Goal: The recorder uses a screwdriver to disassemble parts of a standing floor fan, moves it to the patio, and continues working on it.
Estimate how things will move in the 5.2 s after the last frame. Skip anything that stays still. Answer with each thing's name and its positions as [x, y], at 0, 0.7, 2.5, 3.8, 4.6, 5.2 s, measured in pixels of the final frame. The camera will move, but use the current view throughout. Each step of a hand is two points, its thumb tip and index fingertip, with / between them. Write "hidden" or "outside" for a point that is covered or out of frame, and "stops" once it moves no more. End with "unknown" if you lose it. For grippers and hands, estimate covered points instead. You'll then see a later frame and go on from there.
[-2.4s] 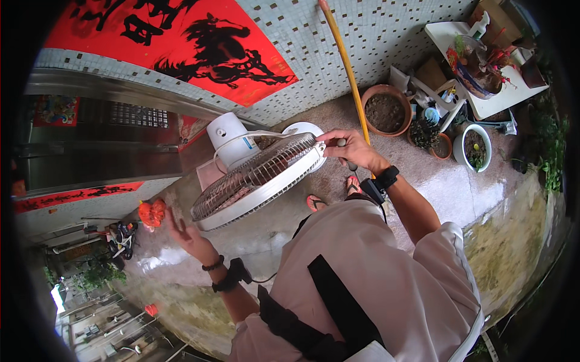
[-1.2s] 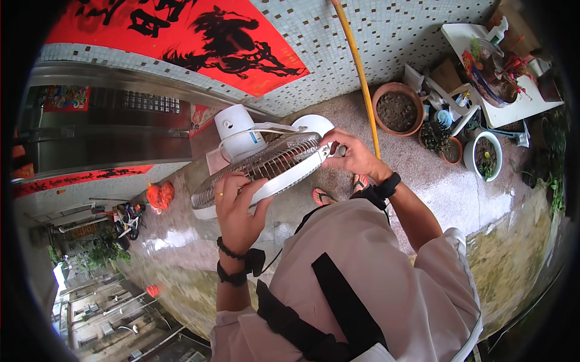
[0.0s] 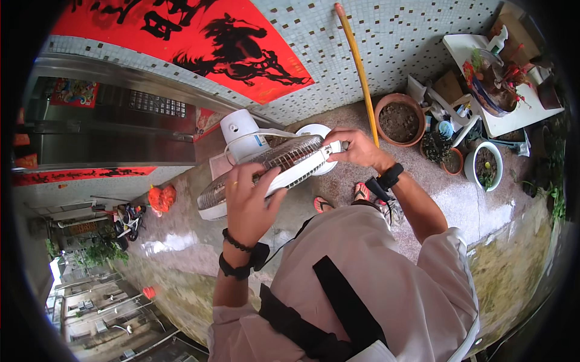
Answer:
white plastic rim ring: [276, 179] [265, 186] [264, 178] [263, 180] [264, 178] [262, 174]
gray-handled screwdriver: [345, 146] [341, 148] [333, 139] [333, 147] [342, 139] [349, 152]
left hand: [283, 191]/[277, 169] [323, 162]/[320, 152] [258, 194]/[241, 175] [273, 185]/[261, 167] [243, 198]/[223, 181] [233, 194]/[218, 181]
right hand: [331, 161]/[327, 145] [328, 165]/[328, 148] [331, 146]/[315, 127] [324, 163]/[311, 143] [330, 155]/[320, 135] [329, 148]/[325, 134]

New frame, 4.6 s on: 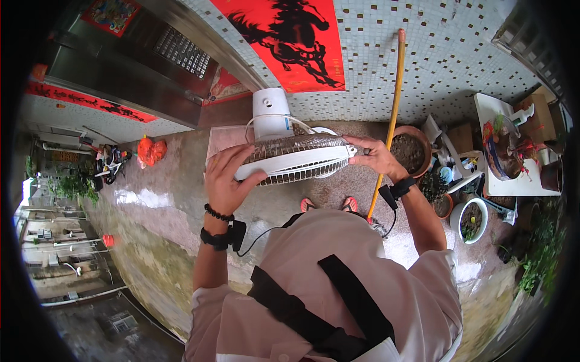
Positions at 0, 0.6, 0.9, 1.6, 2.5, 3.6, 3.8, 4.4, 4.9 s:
white standing fan: [276, 136] [278, 138] [277, 138] [295, 127] stops
round wire front grille: [295, 175] [295, 175] [278, 176] [273, 179] [292, 211] [269, 223] [265, 228] [282, 283] [293, 285]
white plastic rim ring: [288, 161] [287, 158] [276, 151] stops
gray-handled screwdriver: [366, 151] [366, 164] [366, 170] [357, 178] hidden hidden hidden hidden hidden
left hand: [265, 174]/[252, 150] [256, 167]/[245, 149] [200, 171]/[200, 159] [199, 176]/[205, 162] [248, 230]/[242, 220] [261, 240]/[250, 237] [263, 247]/[251, 248] [298, 289]/[302, 300] [319, 286]/[320, 285]
right hand: [351, 161]/[347, 141] [352, 155]/[349, 141] [351, 152]/[349, 145] [358, 152]/[348, 163] [348, 200]/[354, 176] [358, 249]/[362, 244] [364, 246]/[368, 241] [353, 218]/[357, 215] [343, 205]/[342, 200]

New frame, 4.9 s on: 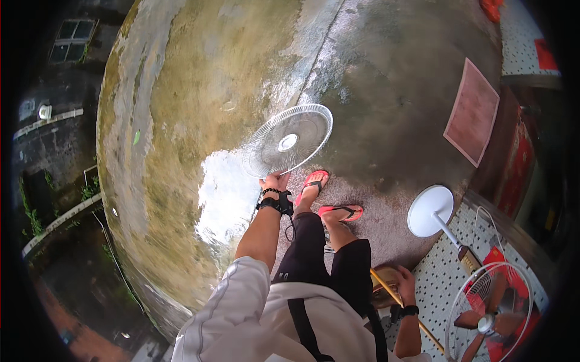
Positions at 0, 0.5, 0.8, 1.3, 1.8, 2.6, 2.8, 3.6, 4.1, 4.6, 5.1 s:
round wire front grille: [287, 142] [273, 147] [261, 148] stops
white plastic rim ring: [489, 317] [489, 317] [489, 317] [489, 317] [489, 317] [484, 322] [484, 327] [461, 297] [352, 166] [201, 173] [249, 134]
left hand: [274, 175]/[274, 172] [275, 180]/[279, 177] [273, 179]/[278, 187] [285, 162]/[286, 165] [490, 255]/[491, 242] [521, 282]/[529, 276] [521, 295]/[526, 291] [501, 284]/[509, 282] [306, 189]/[303, 174] [229, 176]/[220, 163] [327, 215]/[328, 198]
right hand: [393, 270]/[395, 263] [401, 261]/[404, 255] [397, 262]/[400, 257] [392, 300]/[392, 297] [427, 331]/[428, 325] [440, 349]/[441, 349] [438, 349]/[438, 349] [413, 318]/[420, 317] [398, 289]/[403, 282] [405, 288]/[407, 282] [416, 300]/[417, 295]

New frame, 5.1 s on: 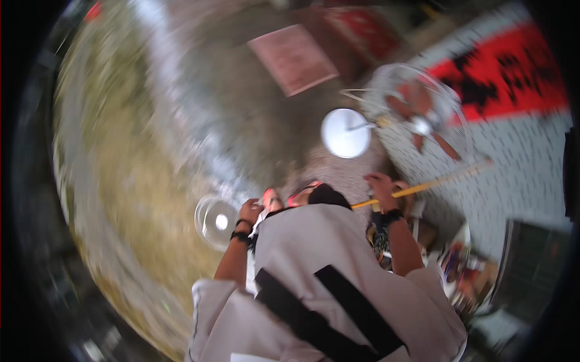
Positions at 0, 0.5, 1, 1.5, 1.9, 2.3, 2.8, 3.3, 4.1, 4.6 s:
white standing fan: [412, 122] [412, 122] [412, 122] [418, 125] [419, 124] [417, 122] [429, 109] [431, 108] [429, 113] [429, 117]
gray-handled screwdriver: hidden [401, 191] [405, 155] [405, 156] [403, 157] [401, 158] [399, 160] hidden hidden hidden
left hand: [265, 205]/[259, 198] [377, 130]/[375, 119] [425, 96]/[448, 77] [404, 90]/[408, 85] [401, 90]/[405, 96] [402, 92]/[402, 95] [418, 83]/[411, 83] [420, 79]/[411, 81] [408, 83]/[405, 86] [407, 87]/[405, 91]
right hand: [371, 181]/[370, 178] [414, 170]/[408, 168] [418, 131]/[404, 130] [416, 134]/[405, 137] [415, 131]/[406, 140] [414, 129]/[410, 142] [412, 123]/[412, 137] [413, 120]/[409, 130] [418, 134]/[408, 134] [419, 140]/[412, 138]

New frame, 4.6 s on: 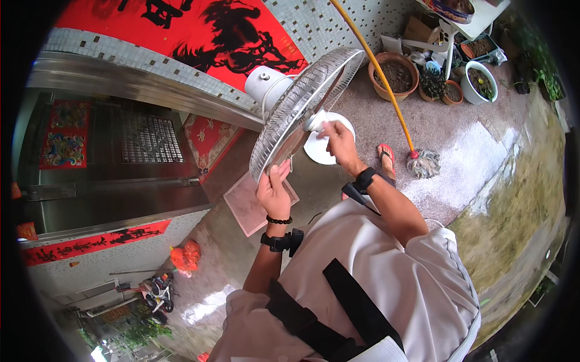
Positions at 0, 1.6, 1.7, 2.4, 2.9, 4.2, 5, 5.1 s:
white standing fan: [295, 107] [284, 111] [283, 111] [251, 107] [234, 100] stops
white blade cap nut: [322, 121] [334, 118] [332, 119] [329, 115] [396, 151] [418, 250] hidden hidden
gray-handled screwdriver: hidden [345, 147] [343, 148] [340, 144] hidden [404, 252] [392, 143] [390, 141]
left hand: [274, 169]/[279, 164] [265, 169]/[270, 168] [265, 169]/[269, 168] [260, 171]/[266, 172] [289, 179]/[290, 182] [338, 175]/[335, 173] [339, 147]/[334, 135] [335, 150]/[330, 140]
right hand: [327, 123]/[326, 123] [344, 110]/[333, 121] [342, 112]/[332, 122] [336, 109]/[324, 122] [400, 152]/[396, 159] [401, 251]/[404, 250] [407, 148]/[405, 140] [399, 149]/[402, 137]

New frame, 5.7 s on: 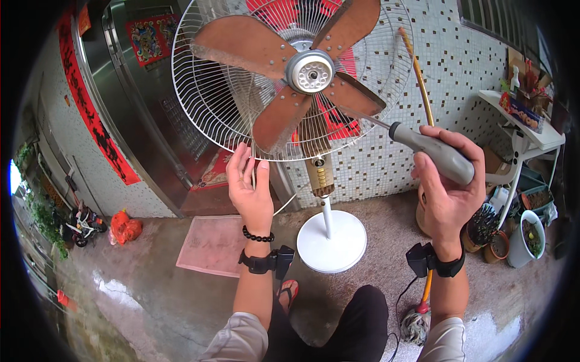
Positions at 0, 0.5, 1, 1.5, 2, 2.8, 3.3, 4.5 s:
white standing fan: [311, 122] [313, 121] [301, 131] [301, 131] [301, 131] [291, 141] [286, 144] [271, 141]
brown four-blade propeller: [311, 72] [311, 72] [311, 73] [314, 75] [311, 75] [312, 74] [312, 74] [322, 69]
gray-handled screwdriver: [412, 140] [432, 115] [378, 99] [375, 110] [369, 110] [363, 108] [362, 106] hidden
left hand: [263, 163]/[243, 146] [263, 158]/[242, 140] [285, 94]/[271, 81] [312, 84]/[290, 76] [304, 86]/[284, 76] outside outside outside
right hand: [419, 160]/[446, 132] [417, 116]/[418, 104] [337, 69]/[340, 63] [329, 68]/[337, 75] [328, 66]/[334, 76] [310, 52]/[327, 73] [311, 52]/[329, 74] [303, 64]/[353, 63]

